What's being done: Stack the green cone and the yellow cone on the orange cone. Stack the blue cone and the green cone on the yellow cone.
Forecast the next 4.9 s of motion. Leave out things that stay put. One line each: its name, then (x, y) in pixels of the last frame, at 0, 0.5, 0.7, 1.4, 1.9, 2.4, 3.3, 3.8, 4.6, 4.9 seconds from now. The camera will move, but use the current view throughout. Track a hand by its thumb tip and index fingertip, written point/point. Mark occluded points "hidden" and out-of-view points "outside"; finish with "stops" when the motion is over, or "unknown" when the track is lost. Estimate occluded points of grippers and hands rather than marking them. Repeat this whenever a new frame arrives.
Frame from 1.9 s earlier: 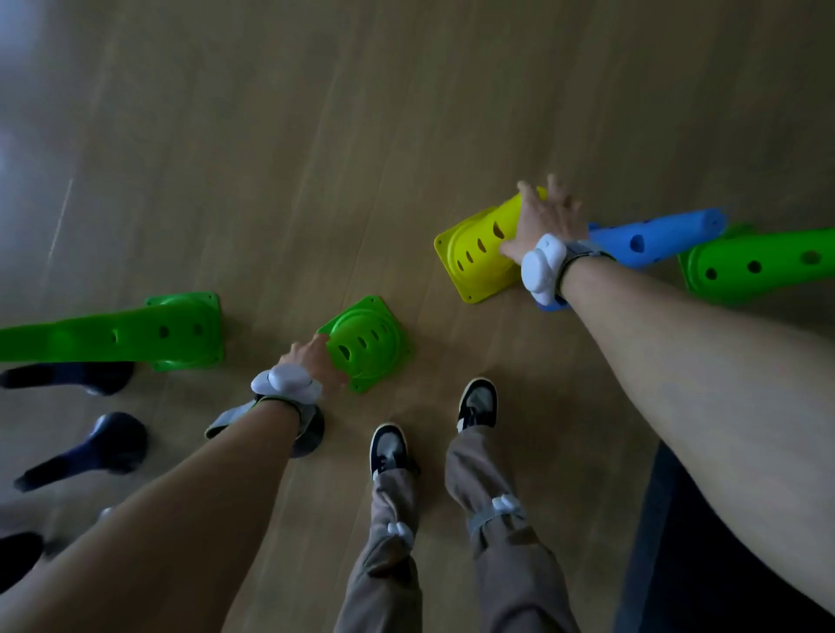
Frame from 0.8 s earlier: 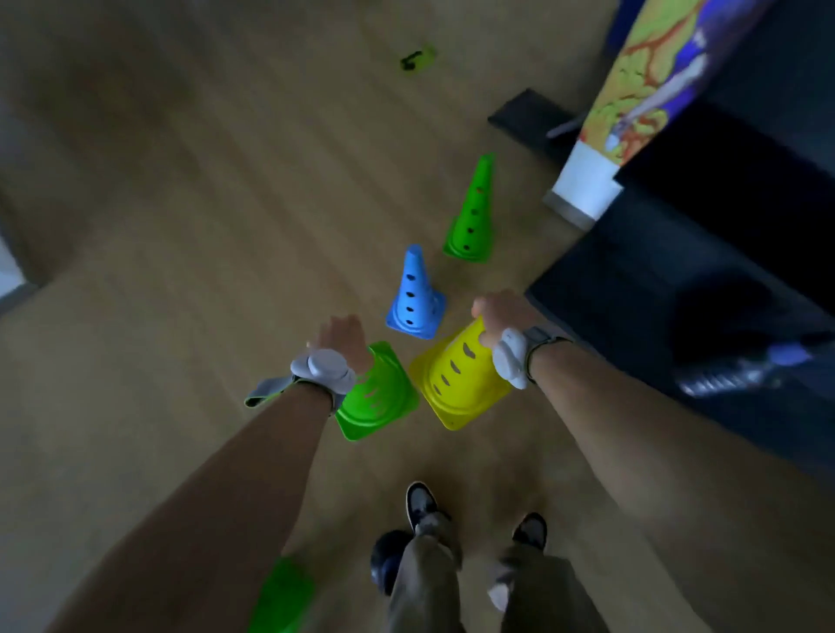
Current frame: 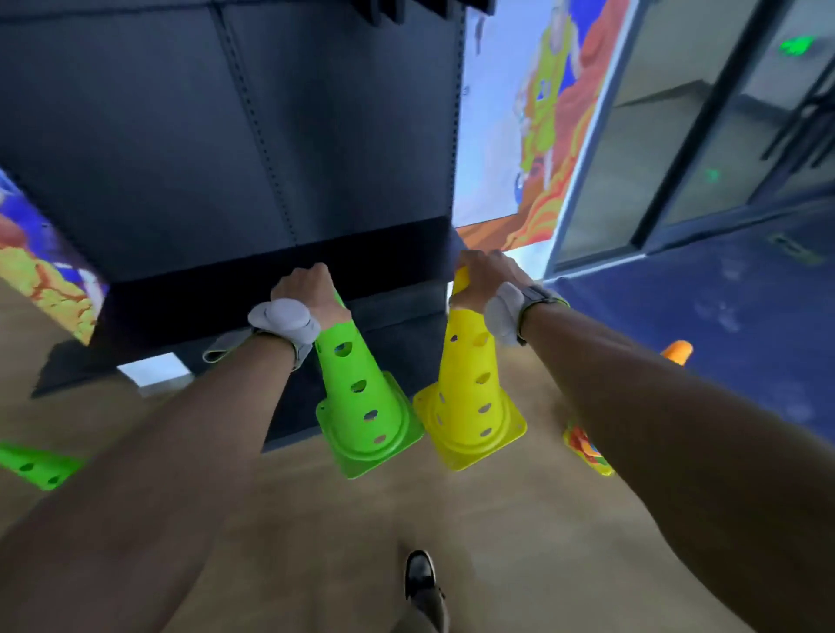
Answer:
green cone with holes: (355, 385) (524, 281) (565, 260) (630, 271) (693, 295) (683, 334) (655, 387) stops
yellow cone with holes: (470, 382) (690, 276) (750, 254) (609, 433) stops
left hand: (328, 314)/(325, 298) (576, 196)/(571, 169) (635, 172)/(635, 143) (746, 171)/(739, 144) (799, 196)/(796, 183) (795, 237)/(784, 202) (634, 249)/(591, 221) outside outside outside
right hand: (453, 303)/(456, 275) (717, 180)/(745, 158) (794, 160)/(826, 142) (831, 216)/(834, 205) outside (830, 209)/outside (645, 242)/(628, 226) outside/(204, 574) outside outside

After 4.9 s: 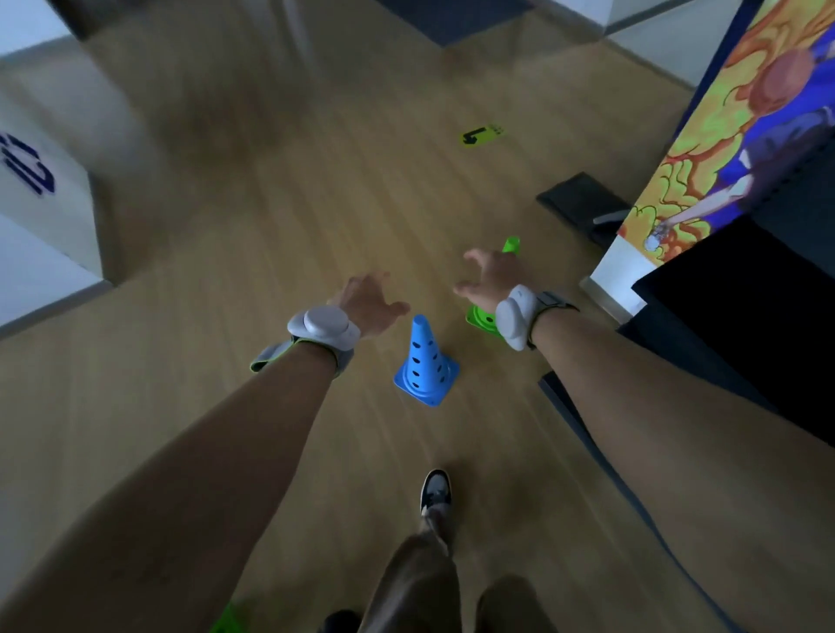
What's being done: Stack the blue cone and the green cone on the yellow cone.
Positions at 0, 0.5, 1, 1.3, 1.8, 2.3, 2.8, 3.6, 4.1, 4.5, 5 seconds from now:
blue cone with holes: (425, 364) (425, 364) (429, 358) (426, 354) (454, 346) (501, 331) outside outside outside hidden hidden
green cone with holes: (492, 298) (492, 298) (499, 285) (496, 290) (494, 288) (582, 429) outside hidden hidden hidden hidden
left hand: (410, 296)/(388, 265) (440, 268)/(422, 258) (438, 321)/(425, 317) (426, 307)/(421, 306) unknown
right hand: (453, 278)/(465, 252) (472, 230)/(478, 215) (502, 253)/(502, 233) (506, 247)/(503, 246) (516, 216)/(513, 225) (715, 410)/(732, 398) unknown

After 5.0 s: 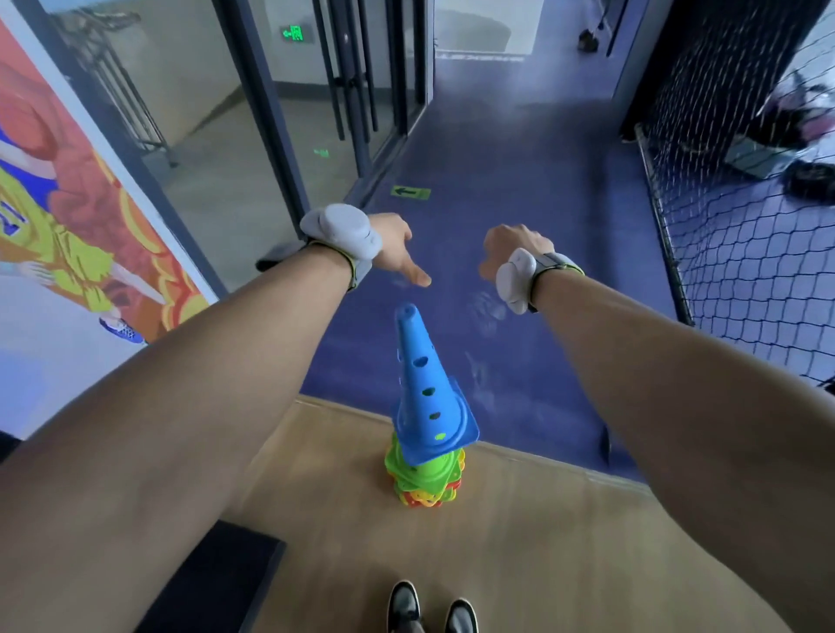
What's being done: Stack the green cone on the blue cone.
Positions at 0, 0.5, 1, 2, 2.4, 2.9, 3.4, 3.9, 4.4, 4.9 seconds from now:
blue cone with holes: (428, 394) (423, 470) stops
green cone with holes: hidden hidden hidden outside outside outside outside outside (533, 546) (436, 351)
left hand: (433, 274)/(405, 234) (457, 299)/(448, 266) (758, 617)/(771, 557) unknown
right hand: (501, 280)/(503, 275) (485, 316)/(483, 302) outside unknown

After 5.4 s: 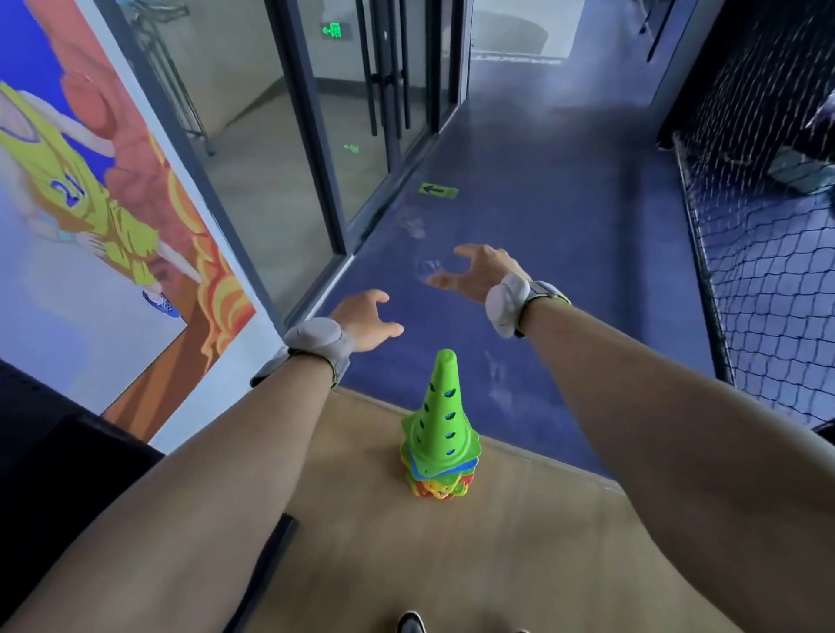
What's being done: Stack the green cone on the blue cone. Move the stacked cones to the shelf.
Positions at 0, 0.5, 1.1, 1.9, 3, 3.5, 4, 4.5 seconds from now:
green cone with holes: hidden hidden (450, 483) (450, 483) (449, 482) (447, 485) (439, 489) (430, 493)
blue cone with holes: (441, 471) (441, 471) (441, 471) (441, 471) (455, 487) (454, 488) (452, 492) (449, 497)
green cone with holes: hidden hidden (468, 473) (468, 473) (466, 473) (466, 474) (455, 477) (444, 479)
green cone with holes: (442, 415) (442, 415) (442, 415) (442, 415) (441, 422) (436, 424) (415, 438) (392, 453)
left hand: (400, 324)/(384, 294) (415, 388)/(397, 365) (417, 437)/(402, 441) (412, 423)/(410, 423) (409, 440)/(427, 448) (408, 445)/(427, 454) unknown
right hand: (430, 275)/(457, 245) (476, 346)/(473, 344) (464, 422)/(472, 417) (464, 419)/(465, 412) (465, 429)/(455, 434) (461, 431)/(454, 436) unknown

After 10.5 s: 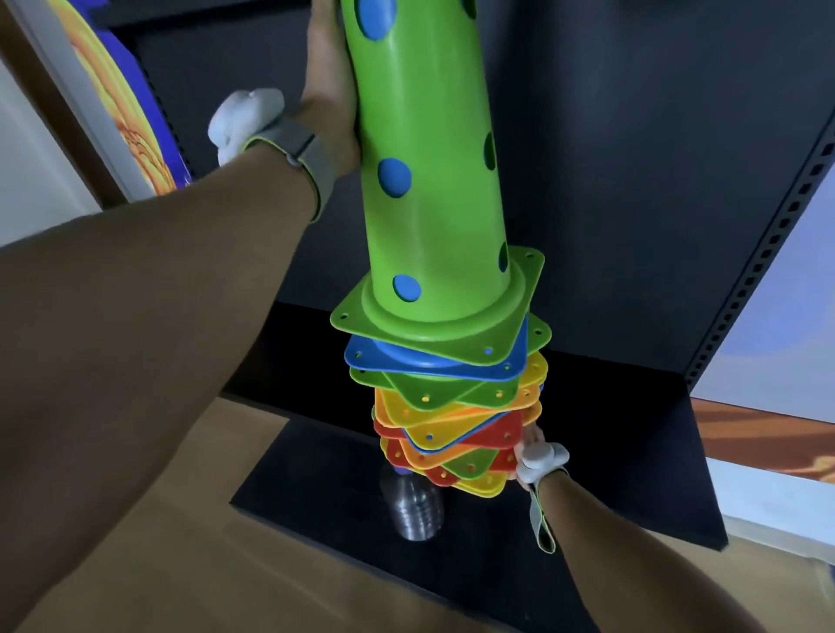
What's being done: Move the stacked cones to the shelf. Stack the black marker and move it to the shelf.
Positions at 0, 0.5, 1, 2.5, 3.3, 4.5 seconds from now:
yellow cone with holes: hidden hidden (419, 346) (298, 286) hidden hidden
blue cone with holes: hidden hidden (431, 316) (351, 246) hidden hidden
green cone with holes: hidden hidden (446, 173) (352, 36) hidden hidden
stack of orange and multicolored cones: hidden hidden (438, 374) (288, 311) hidden hidden

